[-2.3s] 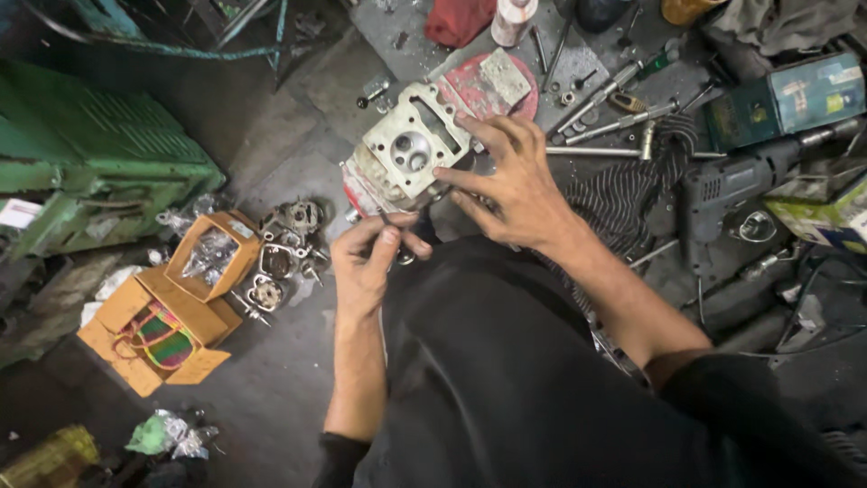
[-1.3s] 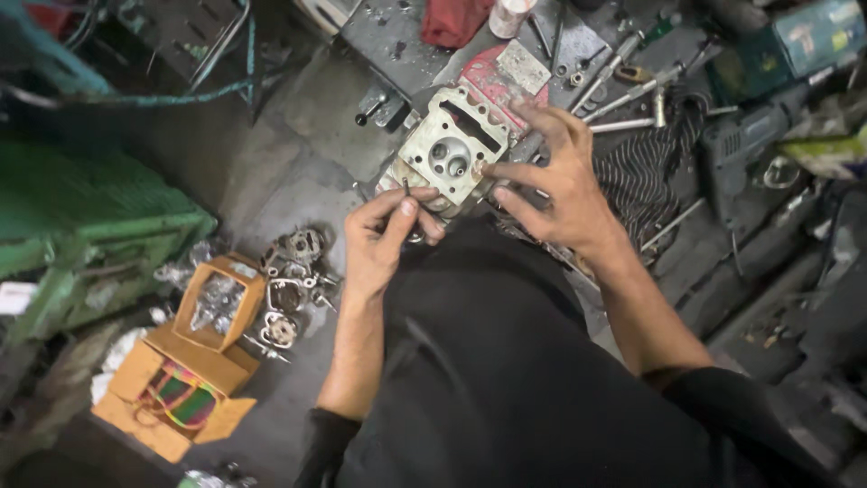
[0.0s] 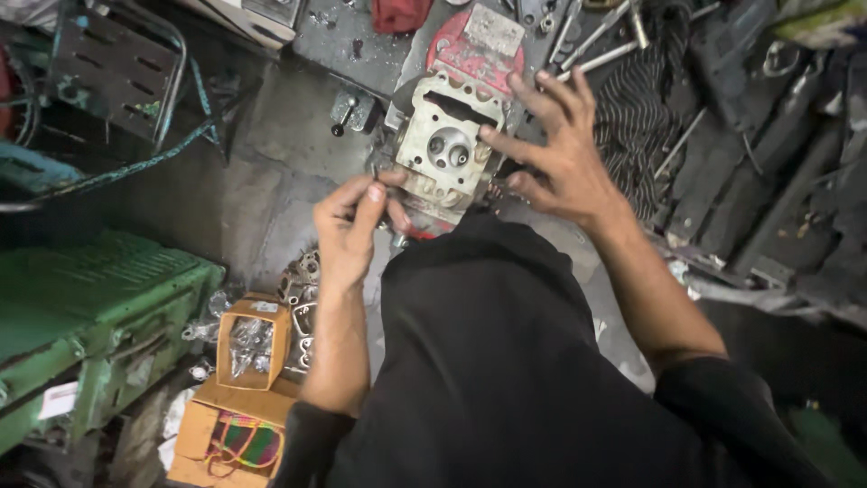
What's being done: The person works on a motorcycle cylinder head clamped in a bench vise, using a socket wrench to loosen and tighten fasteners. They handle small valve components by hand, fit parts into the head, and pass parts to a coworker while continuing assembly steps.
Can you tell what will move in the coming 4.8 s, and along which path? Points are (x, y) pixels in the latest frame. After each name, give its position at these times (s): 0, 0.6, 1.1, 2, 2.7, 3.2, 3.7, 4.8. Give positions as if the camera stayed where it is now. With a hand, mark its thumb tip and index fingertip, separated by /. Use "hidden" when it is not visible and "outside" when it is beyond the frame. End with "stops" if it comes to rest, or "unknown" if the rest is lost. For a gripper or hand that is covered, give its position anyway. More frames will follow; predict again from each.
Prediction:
small metal engine valve: (377, 182) (409, 214) (409, 239) (411, 227) (436, 220) (444, 216) (434, 221) (455, 204)
left hand: (379, 186)/(399, 179) (411, 223)/(427, 210) (412, 247)/(430, 229) (419, 232)/(436, 219) (438, 229)/(454, 218) (445, 227)/(463, 216) (436, 228)/(453, 216) (456, 214)/(475, 202)
right hand: (509, 180)/(489, 141) (487, 169)/(465, 130) (516, 159)/(478, 146) (538, 168)/(507, 139) (503, 178)/(475, 137) (512, 167)/(478, 140) (533, 167)/(499, 120) (508, 189)/(490, 149)

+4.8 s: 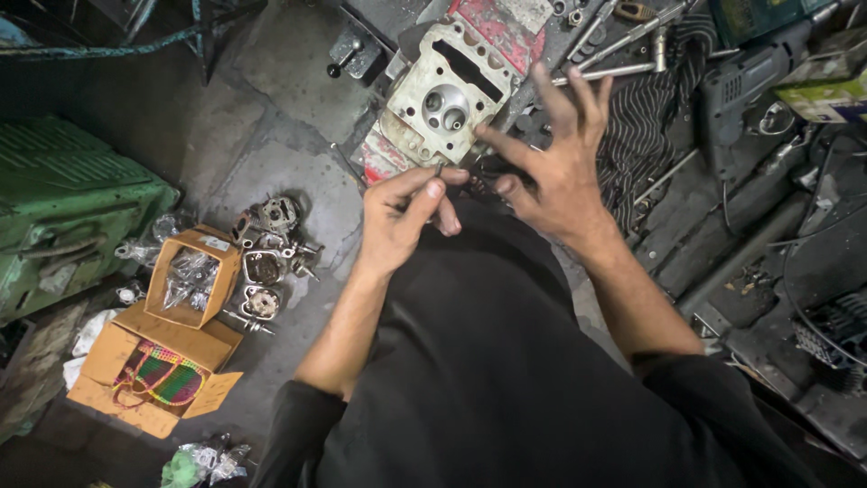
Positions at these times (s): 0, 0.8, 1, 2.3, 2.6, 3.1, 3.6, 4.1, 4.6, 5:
small metal engine valve: (439, 172) (448, 165) (452, 165) (403, 186) (399, 193) (392, 192) (493, 188) (487, 196) (489, 195) (507, 207)
left hand: (437, 182)/(459, 177) (447, 176)/(468, 171) (450, 178)/(471, 172) (414, 181)/(427, 174) (418, 189)/(422, 179) (428, 188)/(426, 198) (490, 185)/(483, 198) (475, 193)/(471, 213) (473, 190)/(479, 203) (498, 199)/(489, 215)
right hand: (496, 171)/(488, 126) (520, 150)/(498, 107) (506, 157)/(482, 121) (493, 160)/(492, 123) (498, 163)/(494, 125) (664, 132)/(573, 85) (608, 209)/(534, 161) (601, 139)/(653, 108) (611, 142)/(652, 117) (567, 195)/(543, 164)

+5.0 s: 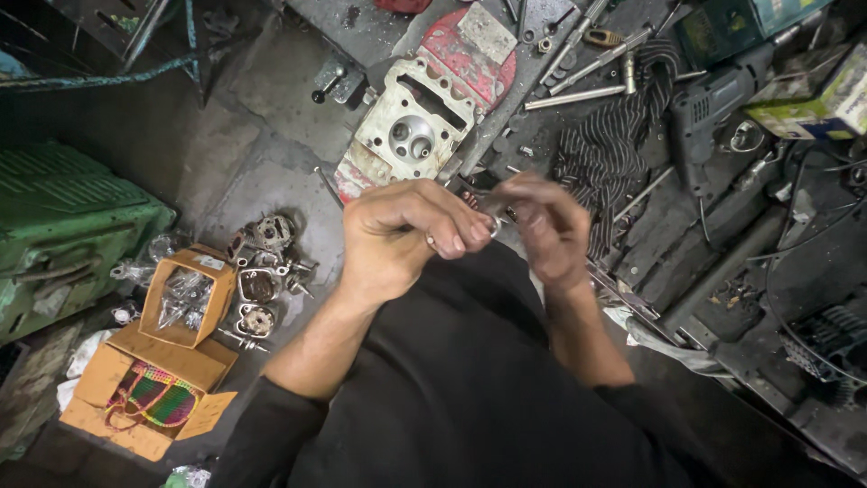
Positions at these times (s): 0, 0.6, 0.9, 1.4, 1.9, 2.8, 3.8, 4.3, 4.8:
small metal engine valve: (467, 233) (467, 226) (467, 221) (461, 216) (474, 215) (468, 212) (504, 206) (546, 205) (603, 193)
left hand: (460, 225)/(449, 242) (465, 225)/(456, 226) (468, 222)/(441, 215) (471, 230)/(428, 205) (460, 216)/(457, 208) (472, 221)/(433, 197) (490, 201)/(492, 192) (548, 213)/(521, 188) (609, 202)/(590, 180)
right hand: (532, 219)/(509, 189) (539, 227)/(494, 201) (539, 234)/(501, 199) (516, 231)/(496, 198) (516, 224)/(493, 191) (516, 232)/(497, 200) (536, 220)/(514, 190) (576, 216)/(558, 189) (624, 206)/(607, 180)

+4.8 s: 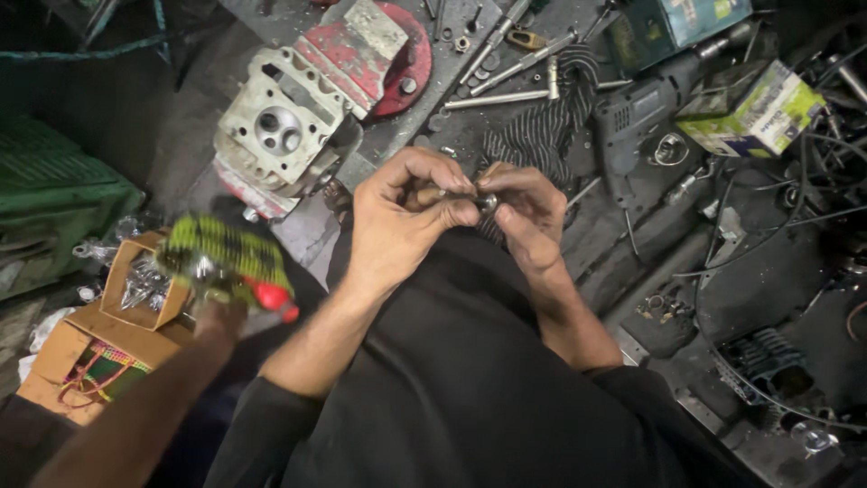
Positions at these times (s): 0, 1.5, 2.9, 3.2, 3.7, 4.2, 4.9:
small metal engine valve: (474, 199) (498, 172) (279, 111) (292, 137) (305, 134) (290, 125) (284, 123)
left hand: (472, 209)/(451, 185) (362, 225)/(356, 223) (219, 139)/(211, 115) (268, 124)/(279, 91) (266, 121)/(275, 87) (267, 123)/(266, 83) (263, 120)/(267, 71)
right hand: (502, 215)/(488, 187) (470, 169)/(496, 170) (297, 129)/(292, 114) (305, 161)/(290, 143) (316, 161)/(310, 152) (294, 147)/(301, 142) (293, 144)/(288, 132)

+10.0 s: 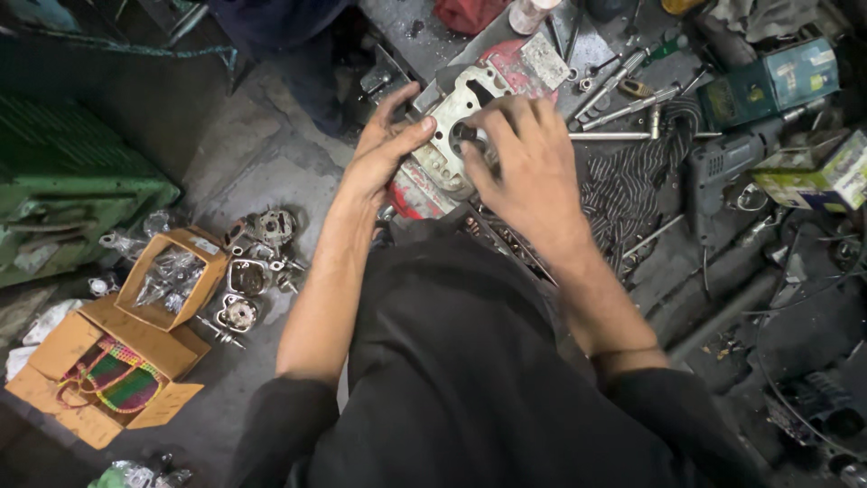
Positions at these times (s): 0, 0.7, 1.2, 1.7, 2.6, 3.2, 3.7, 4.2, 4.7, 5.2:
small metal engine valve: (467, 134) (563, 170) (611, 188) (590, 184) (565, 173) (620, 119) hidden hidden hidden hidden
black striped rag: (625, 190) (625, 190) (625, 190) (625, 190) (625, 190) (625, 190) (625, 190) (608, 211) (722, 220) (678, 233)
left hand: (430, 126)/(419, 86) (430, 125)/(426, 100) (410, 140)/(390, 117) (396, 151)/(377, 136) (399, 137)/(388, 137) (395, 139)/(392, 140) (374, 143)/(376, 162) (370, 150)/(359, 145) (346, 150)/(337, 125) (364, 151)/(338, 120)
right hand: (468, 151)/(477, 129) (717, 123)/(742, 96) (602, 185)/(604, 174) (584, 191)/(604, 177) (562, 183)/(575, 167) (607, 131)/(617, 120) (575, 117)/(591, 105) (612, 197)/(637, 168) (801, 192)/(832, 195) (705, 223)/(717, 212)

